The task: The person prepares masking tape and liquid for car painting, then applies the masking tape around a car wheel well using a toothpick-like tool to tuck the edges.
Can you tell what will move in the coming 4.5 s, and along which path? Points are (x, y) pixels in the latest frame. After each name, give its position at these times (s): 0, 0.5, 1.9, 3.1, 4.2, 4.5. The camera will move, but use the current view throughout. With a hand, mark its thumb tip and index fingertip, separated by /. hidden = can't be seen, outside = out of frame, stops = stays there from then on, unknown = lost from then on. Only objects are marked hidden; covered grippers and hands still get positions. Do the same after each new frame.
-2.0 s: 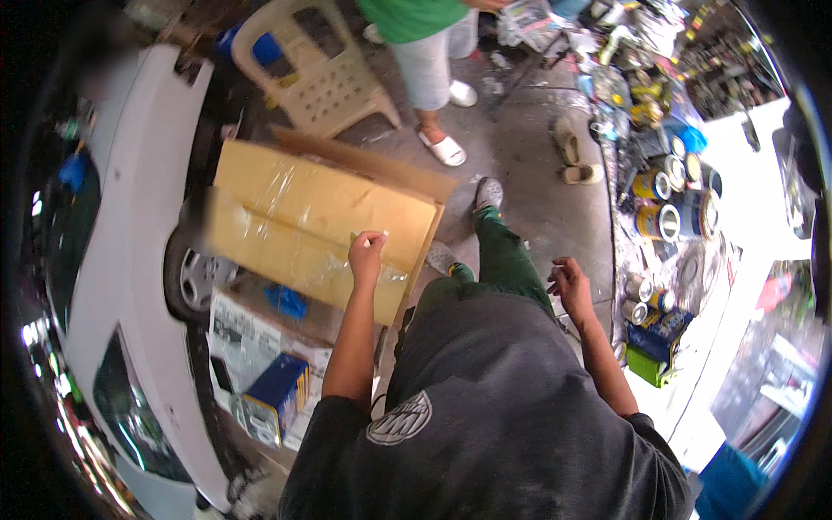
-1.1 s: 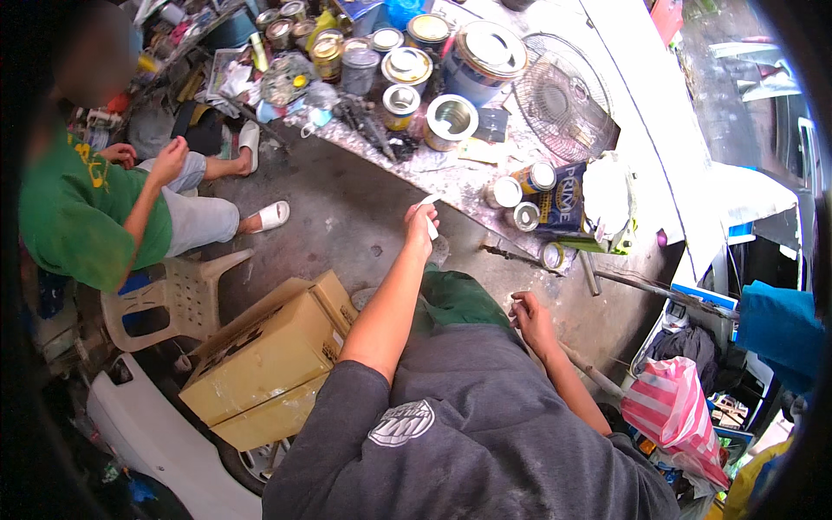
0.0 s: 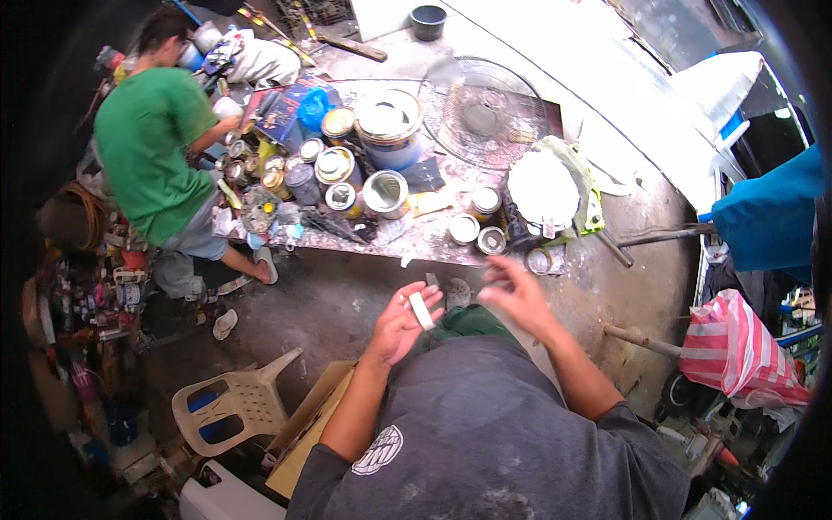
roll of masking tape: (421, 311) (348, 299) (474, 270) (439, 408) (434, 407) (441, 422)
dark cloth with heart pattern: (542, 192) (542, 192) (537, 192) (417, 334) (429, 331) (429, 342)
narrow white packet: hidden hidden (564, 187) (410, 93) (397, 102) (397, 102)
left hand: (418, 313)/(419, 285) (338, 310)/(318, 289) (519, 200)/(511, 192) (398, 330)/(391, 301) (422, 330)/(420, 323) (424, 347)/(420, 338)
right hand: (490, 289)/(495, 257) (361, 331)/(360, 275) (562, 216)/(561, 207) (419, 117)/(418, 113) (428, 307)/(424, 302) (427, 310)/(426, 311)

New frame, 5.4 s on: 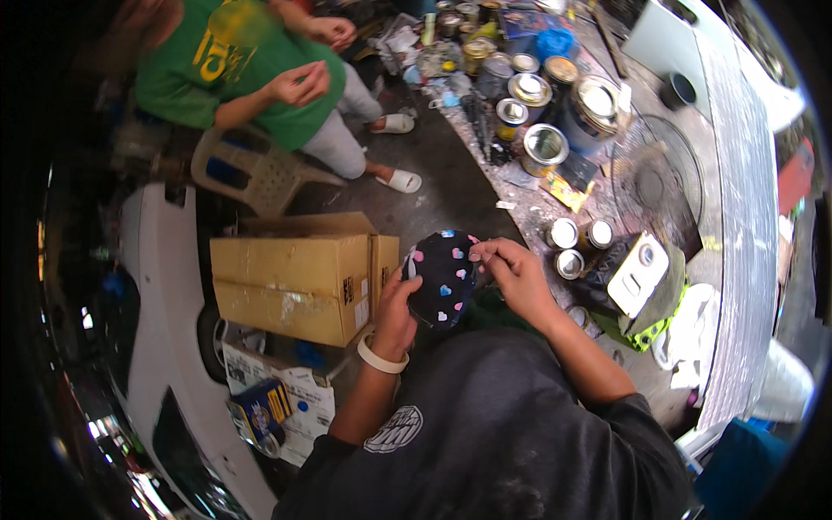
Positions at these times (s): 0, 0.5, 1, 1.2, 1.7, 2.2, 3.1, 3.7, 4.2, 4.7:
roll of masking tape: (382, 356) (378, 423) (374, 483) (337, 486) (283, 453) (312, 476) (339, 492) (340, 492) (338, 493) (332, 486)
dark cloth with heart pattern: (442, 277) (380, 373) (346, 448) (310, 457) (299, 454) (289, 451) (310, 462) (313, 464) (310, 464) (305, 459)
blue rectangular Prime thinner can: (261, 409) (261, 409) (261, 409) (261, 409) (254, 409) (264, 436) (274, 457) (275, 459) (271, 457) (267, 454)
left hand: (418, 276)/(424, 258) (371, 360)/(365, 351) (330, 449)/(328, 442) (294, 454)/(293, 449) (253, 434)/(251, 433) (278, 454)/(276, 450) (306, 470)/(301, 462) (307, 471)/(302, 463) (305, 471)/(300, 464) (295, 464)/(294, 459)
right hand: (485, 256)/(476, 253) (370, 353)/(370, 349) (295, 421)/(269, 408) (264, 403)/(232, 390) (263, 402)/(228, 393) (268, 427)/(238, 424) (282, 450)/(258, 458) (285, 453)/(260, 461) unknown

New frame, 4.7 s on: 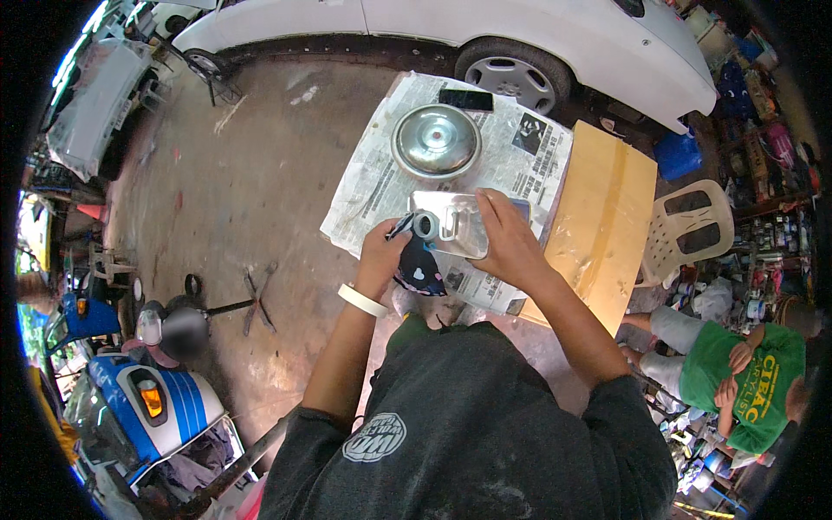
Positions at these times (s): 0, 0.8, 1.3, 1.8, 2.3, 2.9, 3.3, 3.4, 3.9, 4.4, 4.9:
roll of masking tape: (363, 300) (385, 368) (367, 377) (345, 401) (337, 400) (314, 387) (312, 408) (313, 410) (297, 395) (311, 415) (310, 417)
dark cloth with heart pattern: (417, 264) (433, 319) (429, 314) (427, 336) (421, 339) (382, 317) (402, 343) (406, 345) (367, 324) (404, 349) (399, 352)
blue rectangular Prime thinner can: (458, 222) (521, 214) stops
thin toothpick-like stick: hidden hidden hidden hidden hidden (373, 356) (362, 357) (366, 359) (383, 368) (375, 371) (365, 373)
left hand: (406, 234)/(409, 226) (420, 304)/(420, 299) (410, 317)/(413, 306) (387, 345)/(392, 337) (382, 345)/(389, 340) (349, 325)/(360, 316) (360, 360)/(367, 348) (363, 362)/(369, 350) (334, 331)/(341, 322) (369, 370)/(372, 355) (353, 356)/(357, 348)
right hand: (473, 250)/(480, 193) (546, 244)/(575, 191) (447, 323)/(444, 317) (407, 354)/(410, 351) (392, 360)/(395, 357) (388, 364)/(391, 358) (372, 371)/(374, 366) (374, 373)/(377, 369) (388, 380)/(387, 379) (381, 384)/(379, 380) (371, 382)/(377, 378)

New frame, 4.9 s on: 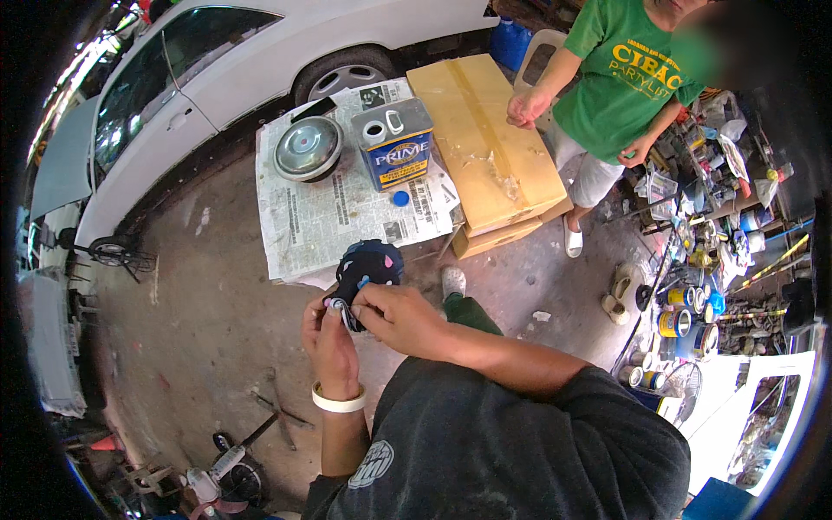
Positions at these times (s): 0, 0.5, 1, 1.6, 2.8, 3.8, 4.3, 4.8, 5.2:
roll of masking tape: (338, 399) (332, 393) (349, 400) (357, 397) (345, 372) (629, 326) (669, 333) (664, 328) (685, 332)
dark cloth with heart pattern: (365, 273) (364, 273) (373, 279) (382, 280) (414, 294) (662, 410) stops
thin toothpick-like stick: (348, 307) (355, 290) hidden hidden hidden (673, 412) (674, 353) (669, 331) (665, 328)
left hand: (332, 305)/(330, 296) (324, 300)/(323, 291) (355, 307)/(353, 298) (362, 301)/(360, 290) (396, 310)/(395, 301) (638, 360)/(623, 357) (693, 317)/(677, 336) (690, 284)/(683, 306) (703, 307)/(694, 294)
right hand: (357, 310)/(363, 306) (372, 301)/(372, 297) (372, 314)/(377, 310) (382, 296)/(382, 299) (458, 324)/(456, 322) (671, 419)/(669, 421) (674, 360)/(668, 358) (668, 343)/(663, 344) (664, 339)/(660, 342)

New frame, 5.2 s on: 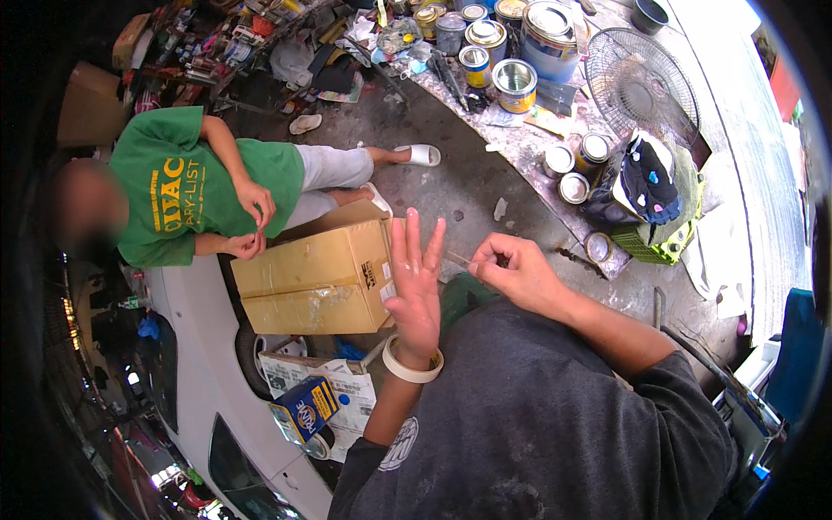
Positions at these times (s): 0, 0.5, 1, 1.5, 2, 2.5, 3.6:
roll of masking tape: (412, 363) (414, 366) (416, 377) (419, 380) (415, 380) (412, 411) (479, 514)
thin toothpick-like stick: (459, 259) (462, 257) (465, 263) (470, 266) (471, 269) (427, 306) hidden
left hand: (379, 304)/(398, 217) (398, 310)/(411, 222) (405, 330)/(402, 237) (439, 344)/(421, 246) (403, 308)/(414, 245) (414, 326)/(404, 316) (436, 504)/(443, 494)
right hand: (474, 269)/(480, 270) (475, 269)/(481, 269) (481, 274)/(480, 276) (484, 277)/(486, 280) (485, 281)/(488, 279) (440, 308)/(440, 302) (413, 503)/(413, 500)

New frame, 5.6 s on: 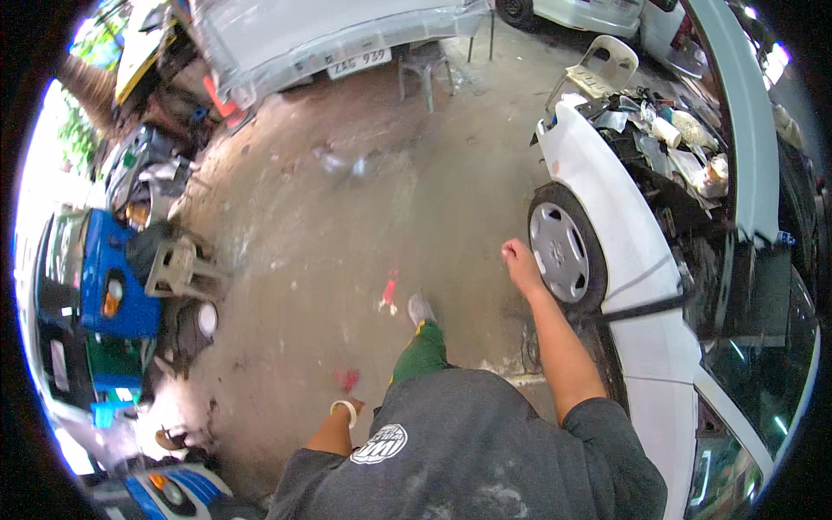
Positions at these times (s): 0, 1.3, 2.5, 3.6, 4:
roll of masking tape: (343, 412) (478, 83) (502, 22) (458, 4) outside
left hand: (361, 404)/(364, 396) (501, 85)/(491, 91) (516, 21)/(512, 28) (464, 3)/(462, 8) outside
right hand: (507, 261)/(507, 259) (547, 55)/(546, 58) (555, 20)/(556, 22) outside (501, 1)/(501, 3)

